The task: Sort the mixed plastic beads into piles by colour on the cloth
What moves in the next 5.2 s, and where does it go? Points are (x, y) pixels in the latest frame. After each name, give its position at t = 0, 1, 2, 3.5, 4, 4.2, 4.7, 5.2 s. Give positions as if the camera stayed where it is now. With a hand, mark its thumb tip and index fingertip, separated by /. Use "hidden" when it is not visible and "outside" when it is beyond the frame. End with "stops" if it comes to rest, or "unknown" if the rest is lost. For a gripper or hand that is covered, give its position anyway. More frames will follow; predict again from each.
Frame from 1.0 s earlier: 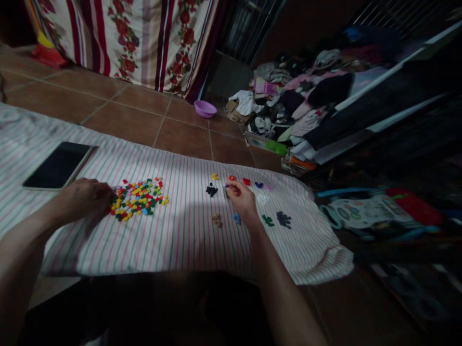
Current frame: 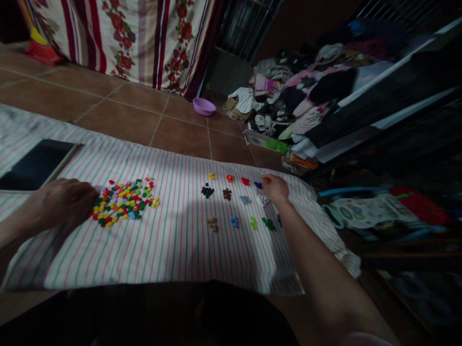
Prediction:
pile of mixed coloured beads: (124, 201) (128, 197) (136, 195) (133, 201) (131, 201) (131, 202) (128, 203) (136, 202)
left hand: (94, 192)/(90, 199) (115, 229)/(96, 192) (116, 193)/(111, 179) (114, 214)/(113, 189) (108, 215)/(113, 193) (109, 215)/(114, 193) (117, 214)/(120, 193) (126, 218)/(120, 194)
right hand: (266, 182)/(261, 179) (161, 212)/(159, 197) (160, 212)/(160, 193) (145, 190)/(129, 185) (135, 189)/(130, 190) (135, 190)/(131, 192) (131, 195)/(126, 194) (195, 194)/(191, 190)

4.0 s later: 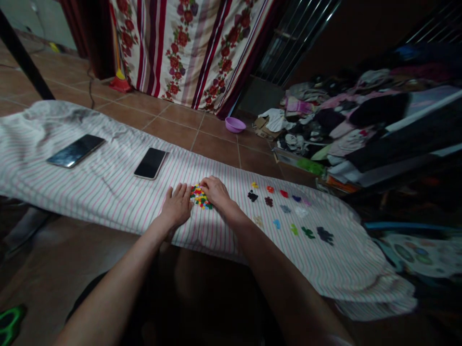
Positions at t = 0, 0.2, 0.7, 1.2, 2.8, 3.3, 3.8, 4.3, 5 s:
pink bead: hidden hidden hidden (247, 194) (309, 201) hidden hidden hidden hidden
left hand: (191, 202)/(190, 188) (191, 202)/(190, 188) (198, 202)/(196, 189) (201, 207)/(194, 190) (201, 206)/(195, 191) (196, 202)/(191, 189) (198, 215)/(195, 196) (197, 216)/(201, 200) (198, 215)/(202, 197)
right hand: (203, 188)/(199, 188) (204, 189)/(201, 189) (205, 191)/(200, 190) (248, 197)/(244, 194) (312, 201)/(307, 199) (223, 202)/(219, 196) (216, 205)/(212, 199) (205, 210)/(204, 206) (214, 205)/(210, 203)

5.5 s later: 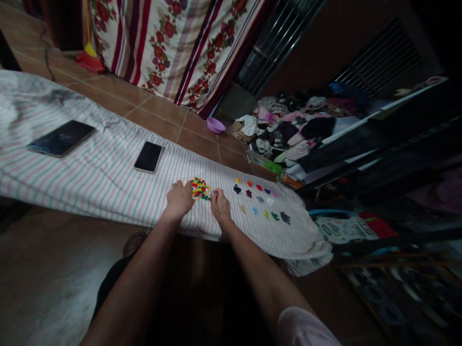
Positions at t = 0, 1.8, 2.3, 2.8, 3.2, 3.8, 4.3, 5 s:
light blue bead: (212, 195) (251, 218) (263, 214) (259, 215) (258, 213) (257, 212) hidden hidden
right hand: (214, 195)/(213, 193) (253, 221)/(249, 219) (265, 217)/(260, 215) (263, 216)/(256, 212) (261, 217)/(254, 212) (259, 215)/(254, 210) (260, 210)/(254, 210) (210, 204)/(208, 202)

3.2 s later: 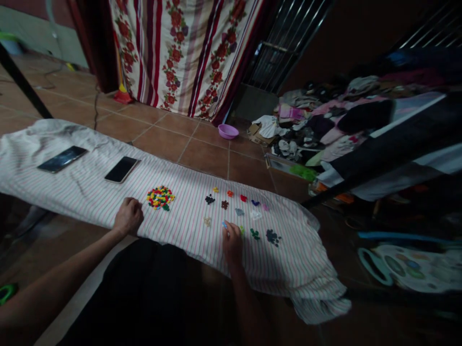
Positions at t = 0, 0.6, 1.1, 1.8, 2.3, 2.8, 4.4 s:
dark green bead: hidden hidden (166, 208) (168, 207) (173, 210) (183, 219) (253, 232)
left hand: (140, 206)/(141, 206) (144, 199)/(148, 195) stops
right hand: (226, 229)/(224, 223) (224, 227)/(224, 221) (217, 220)/(216, 221) (170, 212)/(169, 210) (174, 214)/(170, 209) (184, 223)/(183, 219) (253, 235)/(258, 230)

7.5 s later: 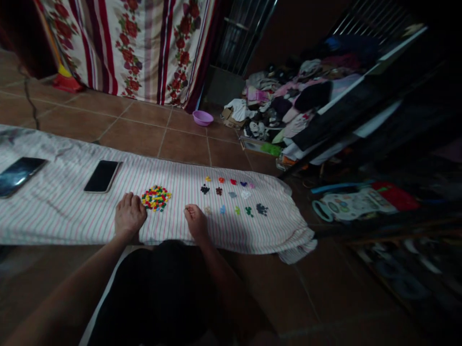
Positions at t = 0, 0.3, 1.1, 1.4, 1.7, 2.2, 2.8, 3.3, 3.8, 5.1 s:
dark green bead: (186, 208) (233, 211) (252, 214) (252, 213) (252, 213) (252, 213) hidden hidden hidden hidden
dark green bead: hidden hidden hidden hidden hidden hidden (162, 210) (161, 209) (164, 208) (222, 220)
right hand: (186, 211)/(185, 208) (233, 214)/(230, 211) (256, 216)/(254, 212) (255, 217)/(252, 213) unknown

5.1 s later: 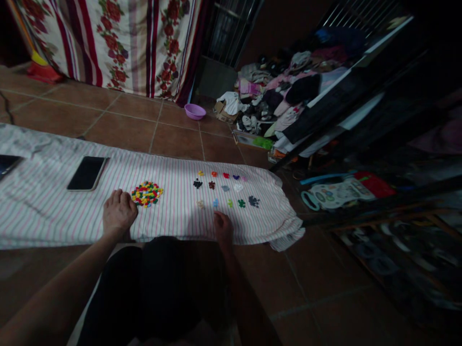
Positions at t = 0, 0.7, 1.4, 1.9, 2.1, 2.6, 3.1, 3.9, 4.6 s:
dark green bead: (215, 213) (245, 207) (245, 206) hidden hidden hidden hidden hidden hidden
yellow bead: hidden hidden hidden hidden hidden hidden (159, 198) (164, 197) (175, 208)
right hand: (216, 216)/(213, 214) (249, 211)/(246, 206) (248, 209)/(246, 204) (239, 214)/(238, 211) (225, 215)/(223, 214) (174, 211)/(168, 207) (160, 202)/(156, 197) (165, 200)/(163, 197) (176, 212)/(173, 208)

